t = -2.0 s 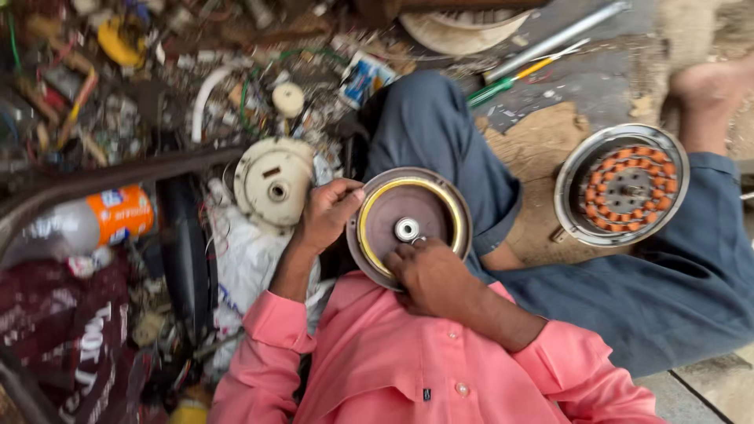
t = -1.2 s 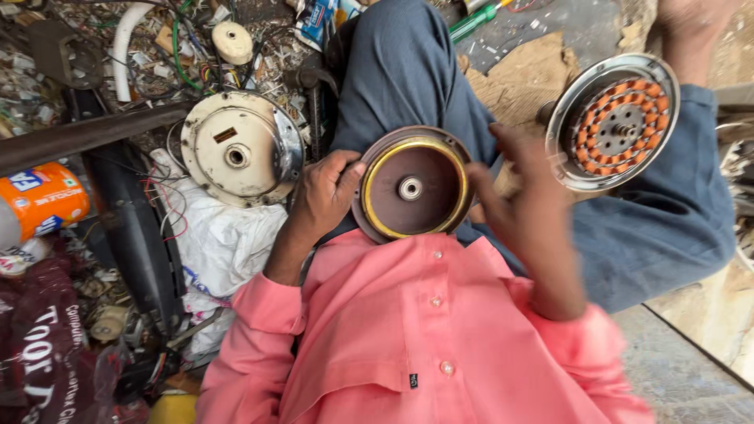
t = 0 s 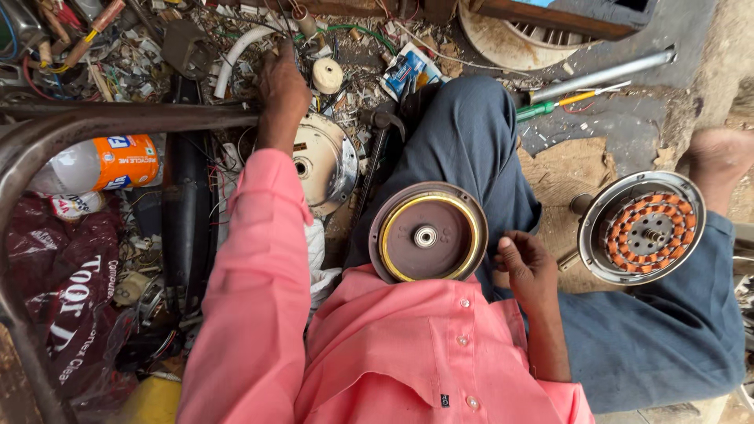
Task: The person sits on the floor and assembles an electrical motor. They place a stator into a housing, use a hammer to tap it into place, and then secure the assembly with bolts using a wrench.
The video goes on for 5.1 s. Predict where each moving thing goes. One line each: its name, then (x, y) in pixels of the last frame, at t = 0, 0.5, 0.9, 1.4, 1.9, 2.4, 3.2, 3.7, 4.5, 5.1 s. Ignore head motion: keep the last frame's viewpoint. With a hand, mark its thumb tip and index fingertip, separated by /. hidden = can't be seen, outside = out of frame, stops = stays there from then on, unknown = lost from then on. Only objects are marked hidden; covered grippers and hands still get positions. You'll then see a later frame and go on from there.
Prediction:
left hand: (304, 91)/(292, 45) (278, 92)/(270, 67) (278, 66)/(281, 42) (287, 44)/(286, 41) (309, 102)/(290, 68) (347, 192)/(347, 186) (316, 167)/(309, 156) (337, 163)/(331, 155) (326, 38)/(269, 23) (359, 105)/(314, 67)

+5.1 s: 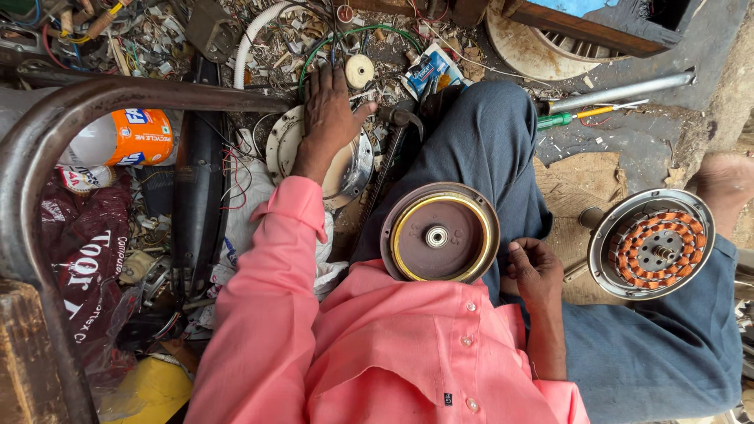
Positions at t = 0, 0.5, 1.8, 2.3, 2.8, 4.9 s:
left hand: (375, 104)/(334, 63) (302, 58)/(302, 74) (300, 48)/(304, 46) (327, 50)/(329, 31) (291, 64)/(290, 64) unknown
right hand: (513, 245)/(512, 245) (515, 245)/(515, 245) (510, 249)/(510, 248) (457, 198)/(464, 174) (514, 238)/(517, 228) (514, 176)/(539, 140)

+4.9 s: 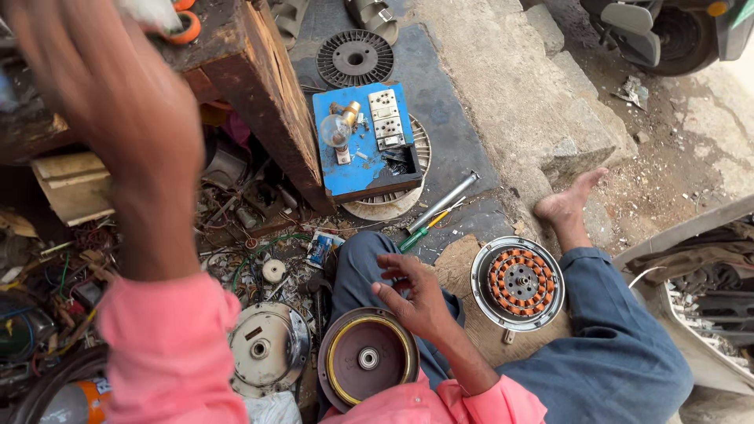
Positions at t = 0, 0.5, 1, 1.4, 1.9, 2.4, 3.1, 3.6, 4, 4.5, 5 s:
small strip of white foil paper: hidden hidden (279, 271) (373, 307) (434, 326) (497, 322) (493, 319) (484, 312) stops
crumpled silver foil wrapper: hidden (389, 305) (330, 276) (289, 296) stops
right hand: (375, 286)/(379, 257) (378, 312)/(378, 286) (335, 292)/(349, 250) (380, 319)/(378, 307) (439, 332)/(437, 320) (495, 328)/(496, 319) (507, 321)/(499, 313) (498, 318)/(496, 315) (479, 324)/(479, 324) (489, 322)/(486, 315) (491, 320)/(491, 318)

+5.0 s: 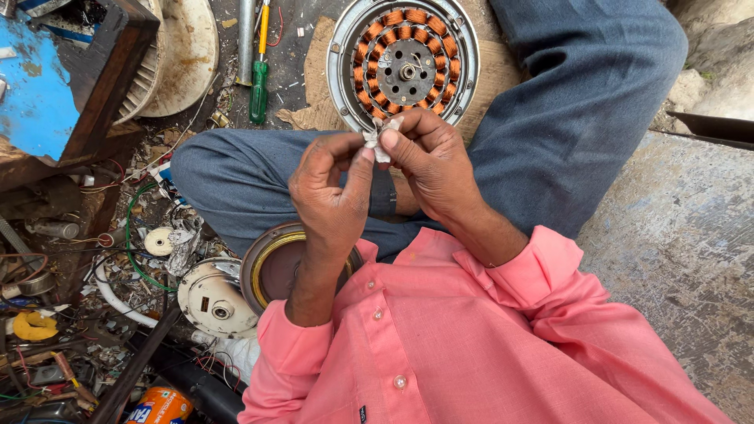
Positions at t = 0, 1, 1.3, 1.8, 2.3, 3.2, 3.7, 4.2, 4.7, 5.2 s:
small strip of white foil paper: (381, 139) (369, 159) (370, 163) (371, 161) (360, 153) (465, 68) (407, 70) (402, 78) (406, 77) (399, 78)
left hand: (375, 151)/(363, 131) (357, 165)/(354, 155) (359, 177)/(361, 154) (355, 171)/(348, 163) (357, 161)/(351, 148) (403, 86)/(412, 52) (389, 76)/(394, 52) (394, 83)/(392, 67) (398, 90)/(393, 79) (396, 92)/(393, 73)
right hand: (391, 136)/(392, 130) (380, 165)/(375, 150) (387, 155)/(378, 147) (378, 173)/(375, 152) (372, 175)/(367, 149) (485, 79)/(495, 66) (430, 80)/(430, 70) (415, 76)/(413, 72) (418, 69)/(419, 57) (406, 102)/(410, 71)

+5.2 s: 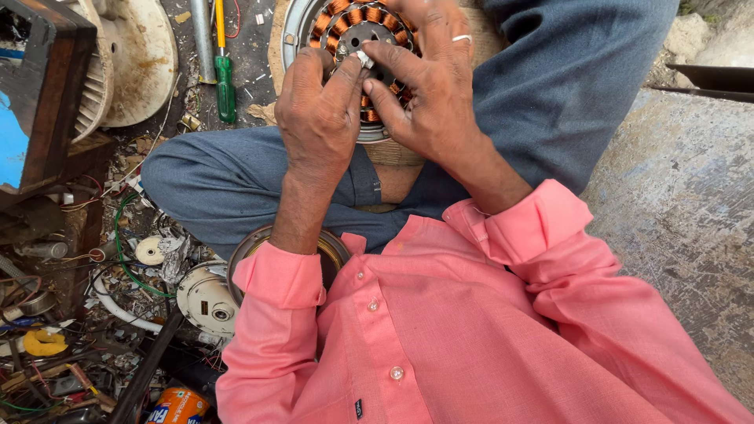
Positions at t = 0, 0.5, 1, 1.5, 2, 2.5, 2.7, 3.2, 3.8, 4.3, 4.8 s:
small strip of white foil paper: (363, 59) (366, 59) (366, 59) (391, 48) (373, 52) (363, 44) (363, 53) (368, 55) (366, 57) (365, 47) (364, 40)
left hand: (363, 74)/(356, 54) (359, 68)/(352, 43) (355, 62)/(354, 40) (367, 66)/(367, 40) (363, 76)/(360, 26) (360, 58)/(351, 40) (361, 63)/(357, 40) (370, 65)/(361, 45) (359, 67)/(361, 43) (350, 53)/(350, 41) (348, 50)/(353, 33)
right hand: (374, 84)/(374, 50) (357, 74)/(365, 47) (356, 76)/(366, 50) (385, 73)/(396, 36) (369, 79)/(376, 49) (372, 72)/(380, 40) (370, 66)/(374, 48) (373, 66)/(378, 44) (367, 73)/(370, 44) (363, 64)/(370, 36) (368, 56)/(371, 35)

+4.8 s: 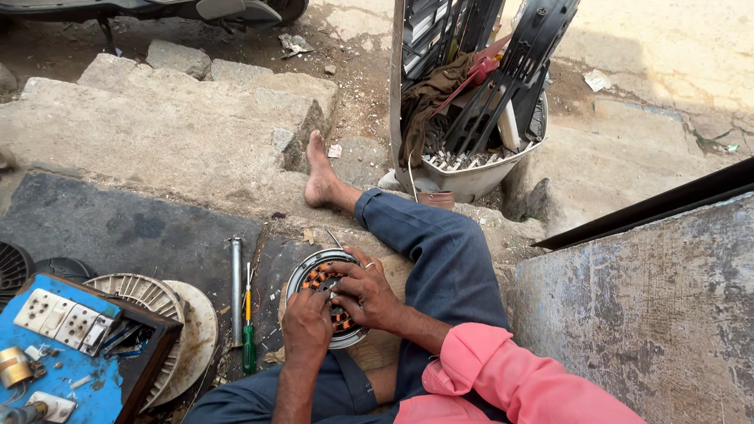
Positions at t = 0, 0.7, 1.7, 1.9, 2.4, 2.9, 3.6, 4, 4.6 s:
brown motor cover with yellow ring: outside outside outside outside outside outside outside (327, 347) (337, 294)
left hand: (325, 303)/(326, 293) (281, 386)/(262, 364) outside outside outside outside outside (300, 410)/(296, 392) (315, 327)/(295, 309)
right hand: (337, 302)/(335, 291) (337, 295)/(333, 281) (335, 307)/(335, 281) (332, 309)/(333, 275) (369, 261)/(362, 234) (393, 246)/(384, 221) outside (375, 288)/(371, 294) (360, 247)/(362, 248)

